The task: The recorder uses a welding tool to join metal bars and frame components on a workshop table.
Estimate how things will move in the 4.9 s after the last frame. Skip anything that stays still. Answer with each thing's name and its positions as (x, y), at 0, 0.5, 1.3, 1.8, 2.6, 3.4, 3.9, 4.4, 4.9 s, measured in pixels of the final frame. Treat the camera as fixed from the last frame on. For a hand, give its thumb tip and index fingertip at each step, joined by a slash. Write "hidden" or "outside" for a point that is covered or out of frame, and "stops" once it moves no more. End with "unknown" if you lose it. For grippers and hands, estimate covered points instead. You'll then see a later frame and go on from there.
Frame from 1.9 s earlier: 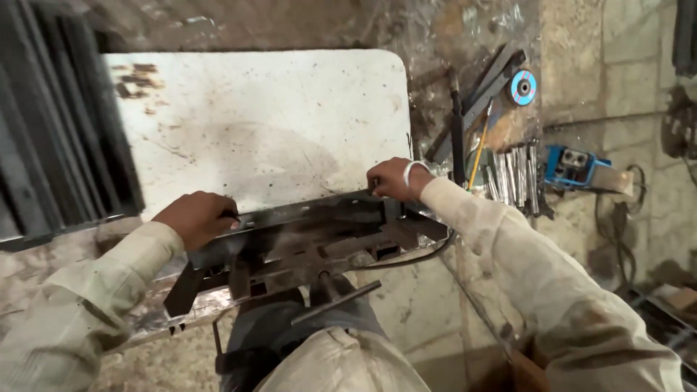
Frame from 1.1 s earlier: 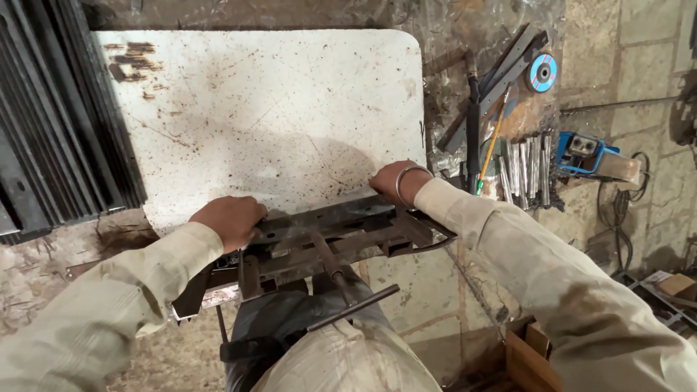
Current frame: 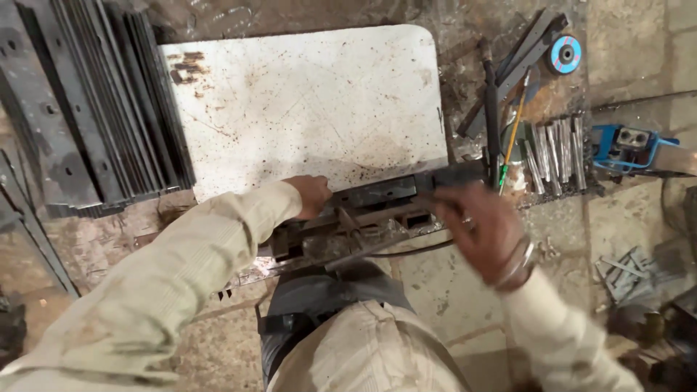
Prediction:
flat dark metal bar with holes: (372, 194) (355, 190) (344, 196) (350, 198) (352, 202) (364, 188) (356, 191) (369, 188) (363, 185)
left hand: (317, 204)/(322, 197) (312, 196)/(320, 189) (316, 196)/(330, 188) (316, 197)/(329, 192) (318, 192)/(330, 191) (319, 191)/(321, 190) (328, 194)/(331, 190) (338, 187)/(334, 185) (338, 190)/(338, 185)
right hand: (440, 206)/(441, 196) (343, 251)/(380, 230) (341, 236)/(380, 224) (320, 225)/(359, 210) (325, 226)/(359, 210) (322, 361)/(325, 342) (342, 253)/(376, 219) (378, 293)/(353, 274) (338, 261)/(375, 262)

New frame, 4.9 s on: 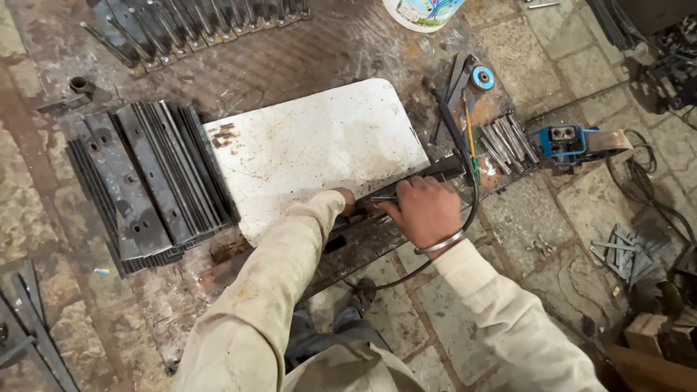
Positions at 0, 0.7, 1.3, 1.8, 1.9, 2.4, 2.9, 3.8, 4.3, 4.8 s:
flat dark metal bar with holes: (368, 200) (352, 207) stops
short shiny steel rod: hidden hidden hidden hidden hidden hidden (522, 137) (452, 172) (444, 175) (446, 176)
left hand: (348, 210)/(346, 208) (266, 220)/(258, 204) (306, 291)/(294, 287) (367, 269)/(356, 264) (362, 270)/(351, 266) (445, 287)/(435, 279) (468, 212)/(453, 205) (445, 184)/(430, 173) (456, 175)/(434, 175) (455, 178)/(437, 173)
right hand: (378, 207)/(407, 199) (435, 295)/(444, 276) (440, 280)/(440, 261) (492, 199)/(496, 198) (500, 183)/(503, 179) (493, 161)/(501, 155) (517, 149)/(519, 148) (467, 179)/(463, 169) (449, 217)/(440, 200) (446, 217)/(439, 200)

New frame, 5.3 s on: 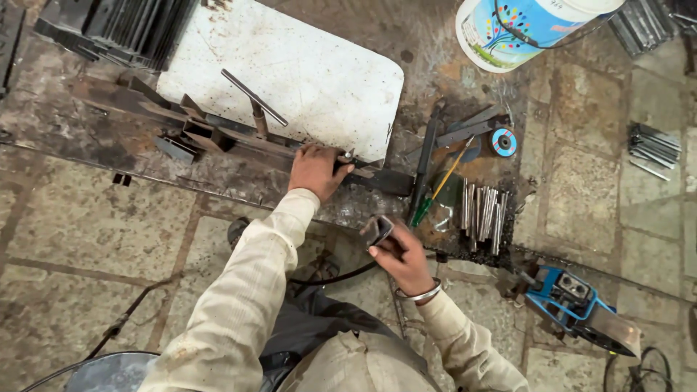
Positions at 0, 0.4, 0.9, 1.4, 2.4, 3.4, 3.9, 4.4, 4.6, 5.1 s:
small metal channel bracket: (377, 231) (383, 218) (371, 159) (360, 152) (356, 158) (335, 157) (324, 155) (333, 145) stops
black welding torch with hose: (427, 152) (427, 152) (427, 152) (427, 152) (427, 152) (427, 143) (436, 182) (379, 263) (362, 259) (351, 231)
left hand: (352, 167)/(339, 157) (352, 166)/(342, 154) (356, 169)/(346, 151) (355, 172)/(344, 153) (352, 177)/(341, 151) (337, 179)/(328, 145) (332, 180)/(326, 141) (332, 181)/(320, 150) (332, 180)/(325, 145) (334, 179)/(322, 150)
right hand: (372, 249)/(369, 226) (398, 223)/(386, 203) (387, 153)/(384, 145) (368, 134)/(369, 132) (342, 152)/(357, 142) (414, 153)/(443, 142) (428, 189)/(442, 179) (370, 280)/(369, 272) (361, 271)/(353, 276) (351, 238)/(345, 248)

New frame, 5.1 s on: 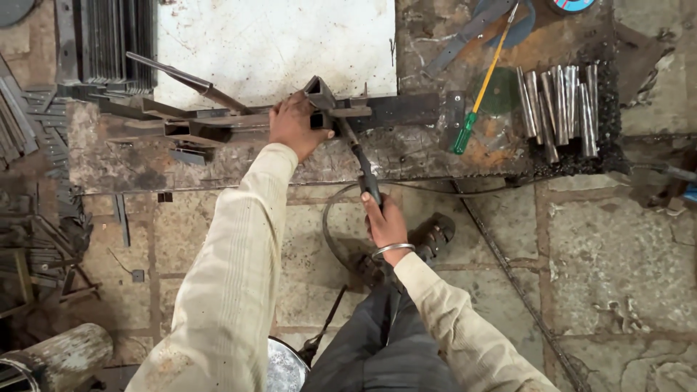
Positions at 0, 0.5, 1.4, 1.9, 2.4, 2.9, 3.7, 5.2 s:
black welding torch with hose: (370, 185) (365, 182) (357, 183) (413, 224) (566, 138) outside outside (196, 27)
left hand: (332, 135)/(311, 107) (332, 136)/(311, 109) (331, 139)/(327, 117) (337, 137)/(324, 107) (378, 283)/(378, 257) (331, 191)/(323, 190) (395, 106)/(368, 117) (347, 105)/(348, 110)
right hand: (365, 194)/(367, 206) (360, 191)/(361, 204) (352, 195)/(357, 208) (412, 220)/(402, 229) (683, 95)/(546, 120) outside outside (249, 54)/(280, 19)

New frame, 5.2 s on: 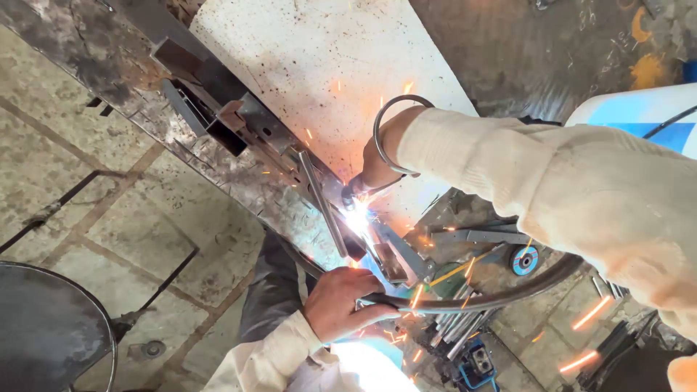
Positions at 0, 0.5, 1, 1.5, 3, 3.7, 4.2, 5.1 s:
black welding torch with hose: (362, 185) (363, 180) (366, 183) (379, 178) (391, 180) (418, 180) (434, 184) (448, 197)
left hand: (390, 314)/(382, 299) (391, 318)/(383, 300) (393, 327)/(383, 305) (397, 333)/(389, 308) (395, 334)/(382, 316) (395, 336)/(380, 317) (405, 341)/(387, 323) (416, 351)/(396, 330)
right hand: (360, 186)/(403, 174) (369, 186)/(415, 176) (368, 187)/(417, 181) (373, 184)/(424, 176) (378, 182)/(434, 182) (404, 179)/(461, 187) (419, 181)/(468, 193) (442, 191)/(467, 212)

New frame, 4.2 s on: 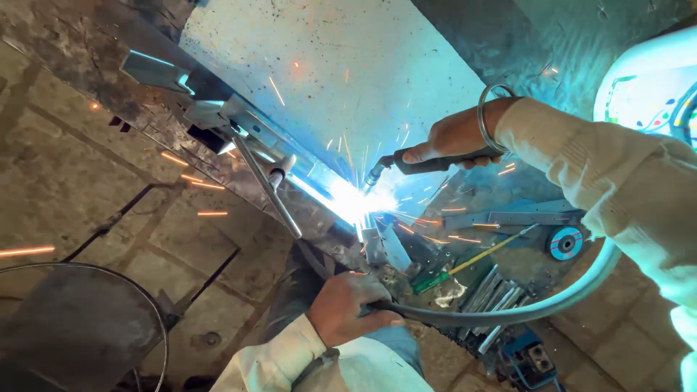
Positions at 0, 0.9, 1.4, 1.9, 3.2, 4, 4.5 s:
black welding torch with hose: (419, 161) (448, 175) (454, 188) (455, 202) (448, 221) (445, 241) (443, 244)
left hand: (398, 326)/(383, 309) (413, 337)/(394, 316) (413, 342)/(396, 319) (406, 352)/(388, 328) (396, 358)/(375, 337) (368, 367)/(349, 346) (366, 370)/(344, 354)
right hand: (403, 160)/(458, 168) (439, 170)/(473, 190) (451, 185)/(466, 205) (454, 200)/(467, 220) (450, 223)/(453, 235) (444, 244)/(449, 256) (443, 248)/(445, 259)

